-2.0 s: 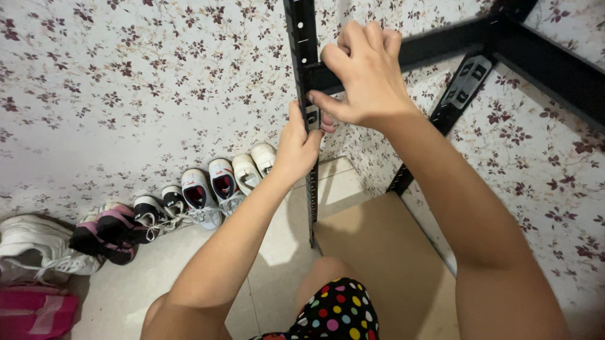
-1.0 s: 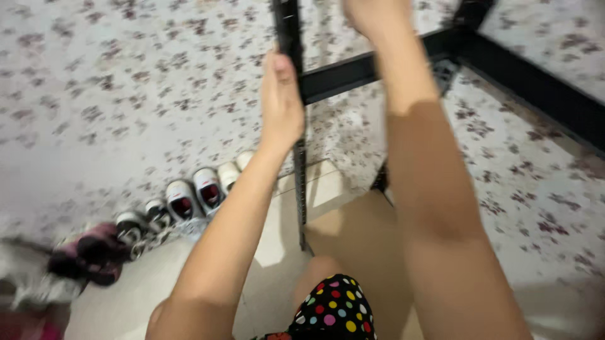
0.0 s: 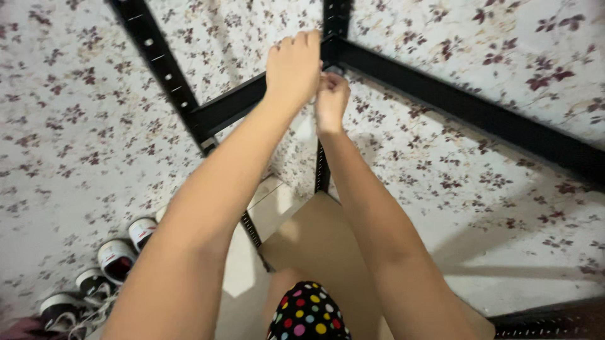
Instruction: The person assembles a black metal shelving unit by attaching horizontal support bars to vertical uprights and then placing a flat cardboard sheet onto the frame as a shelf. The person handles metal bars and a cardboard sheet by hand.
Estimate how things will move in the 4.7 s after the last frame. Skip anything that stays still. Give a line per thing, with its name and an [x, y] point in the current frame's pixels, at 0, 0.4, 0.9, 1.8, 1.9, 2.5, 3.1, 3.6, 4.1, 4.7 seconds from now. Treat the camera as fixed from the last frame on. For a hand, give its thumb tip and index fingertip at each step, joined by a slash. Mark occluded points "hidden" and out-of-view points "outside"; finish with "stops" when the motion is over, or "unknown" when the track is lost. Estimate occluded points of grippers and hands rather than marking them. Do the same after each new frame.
left hand: [317, 67]/[312, 39] [321, 61]/[317, 37] [312, 53]/[311, 40] [310, 59]/[306, 57] [315, 56]/[308, 57] [317, 50]/[306, 50] [310, 61]/[305, 51] [308, 64]/[304, 55] [292, 45]/[288, 50] [301, 50]/[292, 52]
right hand: [320, 74]/[324, 76] [327, 66]/[328, 68] [320, 73]/[317, 79] [318, 71]/[310, 66] [319, 71]/[311, 65] [321, 74]/[310, 87] [320, 67]/[305, 73] [316, 74]/[303, 80] [320, 66]/[314, 84] [307, 44]/[299, 46]

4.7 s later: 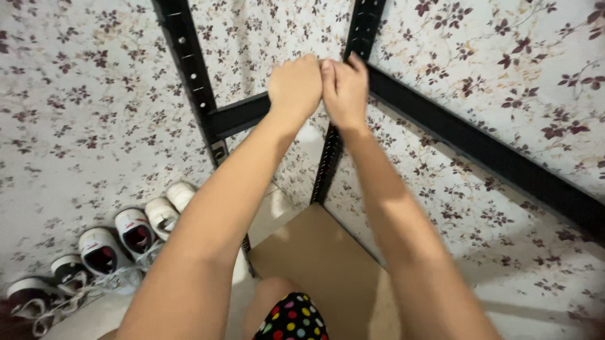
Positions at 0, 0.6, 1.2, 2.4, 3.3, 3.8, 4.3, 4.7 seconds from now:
left hand: [320, 67]/[310, 68] [364, 76]/[366, 58] [348, 113]/[361, 84] unknown
right hand: [327, 62]/[318, 63] [368, 85]/[373, 70] [369, 95]/[379, 69] unknown

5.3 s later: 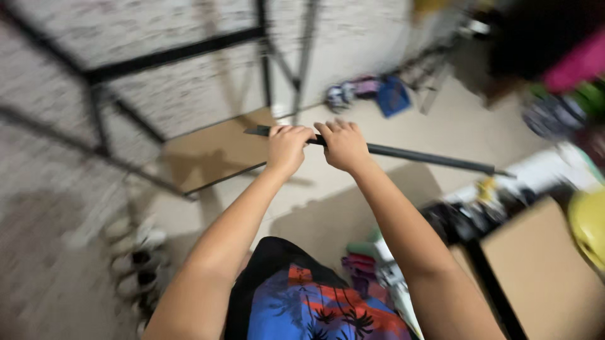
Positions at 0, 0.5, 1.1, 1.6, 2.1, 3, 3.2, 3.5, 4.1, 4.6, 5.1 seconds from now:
long black metal support bar: [378, 150] [220, 198] [125, 184] [115, 169] [130, 161] [127, 159] [124, 160] [125, 156] [127, 154] [139, 162] [136, 159]
left hand: [304, 140]/[313, 139] [173, 206]/[168, 192] [133, 216]/[121, 208] [124, 205]/[111, 204] [73, 218]/[39, 216] [41, 204]/[37, 212] [39, 203]/[35, 212] [40, 200]/[26, 213] [44, 202]/[45, 208] [45, 202]/[41, 210] [48, 200]/[35, 214]
right hand: [330, 144]/[320, 126] [185, 195]/[179, 175] [115, 182]/[116, 178] [106, 177]/[120, 183] [103, 184]/[101, 188] [78, 191]/[77, 192] [67, 189]/[74, 195] [73, 182]/[80, 194] [70, 178]/[94, 193] [75, 193]/[83, 198] [73, 191]/[81, 196]

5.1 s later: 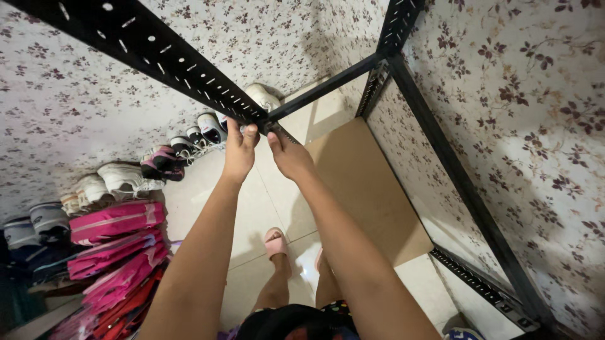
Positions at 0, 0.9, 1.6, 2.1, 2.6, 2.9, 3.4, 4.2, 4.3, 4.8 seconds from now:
left hand: [253, 122]/[243, 106] [263, 122]/[256, 115] [262, 122]/[252, 109] [274, 128]/[269, 117] [274, 126]/[266, 115] [249, 96]/[243, 82] [240, 87]/[252, 91] [243, 89]/[252, 92] [244, 90]/[254, 95] [243, 89]/[256, 95]
right hand: [271, 135]/[274, 131] [279, 129]/[279, 137] [277, 132]/[278, 135] [274, 136]/[279, 125] [279, 136]/[285, 131] [273, 122]/[276, 125] [267, 122]/[273, 118] [267, 125]/[271, 123] [271, 126]/[271, 132] [276, 124]/[271, 140]

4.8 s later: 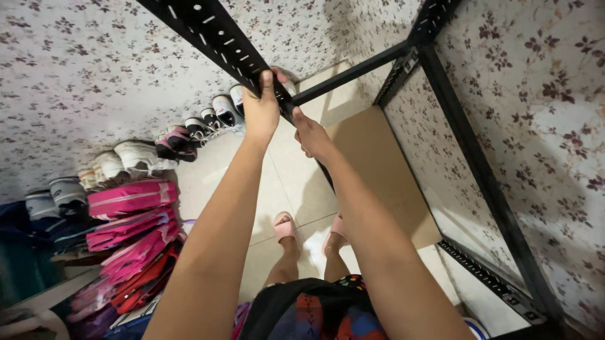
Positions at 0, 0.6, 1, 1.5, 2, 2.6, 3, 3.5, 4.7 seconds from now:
long black metal support bar: [336, 195] [329, 198] [333, 200] [328, 197] [324, 202] [324, 199] [316, 190] [349, 256] [378, 235]
left hand: [268, 71]/[280, 78] [266, 72]/[278, 80] [266, 73]/[279, 81] [268, 73]/[278, 78] [269, 78]/[277, 81] [275, 74]/[284, 79] [286, 100]/[261, 83] [342, 208]/[356, 182] [419, 335]/outside
right hand: [296, 110]/[288, 126] [298, 111]/[298, 140] [302, 109]/[299, 141] [294, 111]/[289, 128] [290, 113]/[293, 111] [294, 112]/[299, 118] [296, 129]/[312, 119] [343, 210]/[366, 204] outside

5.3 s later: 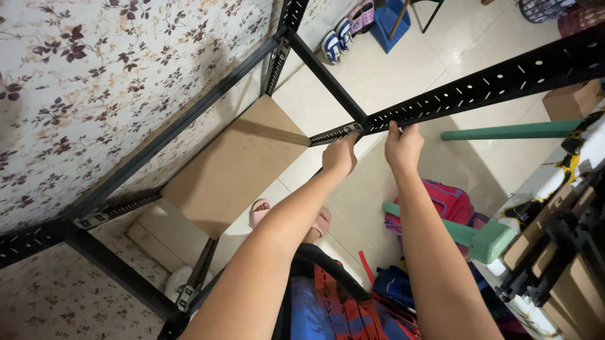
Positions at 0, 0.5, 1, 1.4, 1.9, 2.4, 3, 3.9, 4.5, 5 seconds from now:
long black metal support bar: [282, 210] [284, 208] [286, 207] [285, 208] [277, 210] [276, 212] [271, 202] [278, 195] [272, 205] [275, 203]
left hand: [346, 149]/[357, 131] [347, 148]/[360, 129] [348, 148]/[360, 128] [348, 151]/[355, 132] [352, 130]/[346, 125] [343, 132]/[336, 126] [337, 122]/[333, 128] [298, 144]/[296, 157] [298, 163]/[296, 170] [299, 163]/[298, 171]
right hand: [392, 122]/[400, 120] [392, 121]/[398, 120] [388, 122]/[396, 122] [386, 123]/[395, 124] [377, 128]/[385, 127] [369, 130]/[374, 131] [368, 134]/[372, 108] [313, 133]/[309, 149] [312, 149]/[320, 154] [303, 143]/[308, 141]

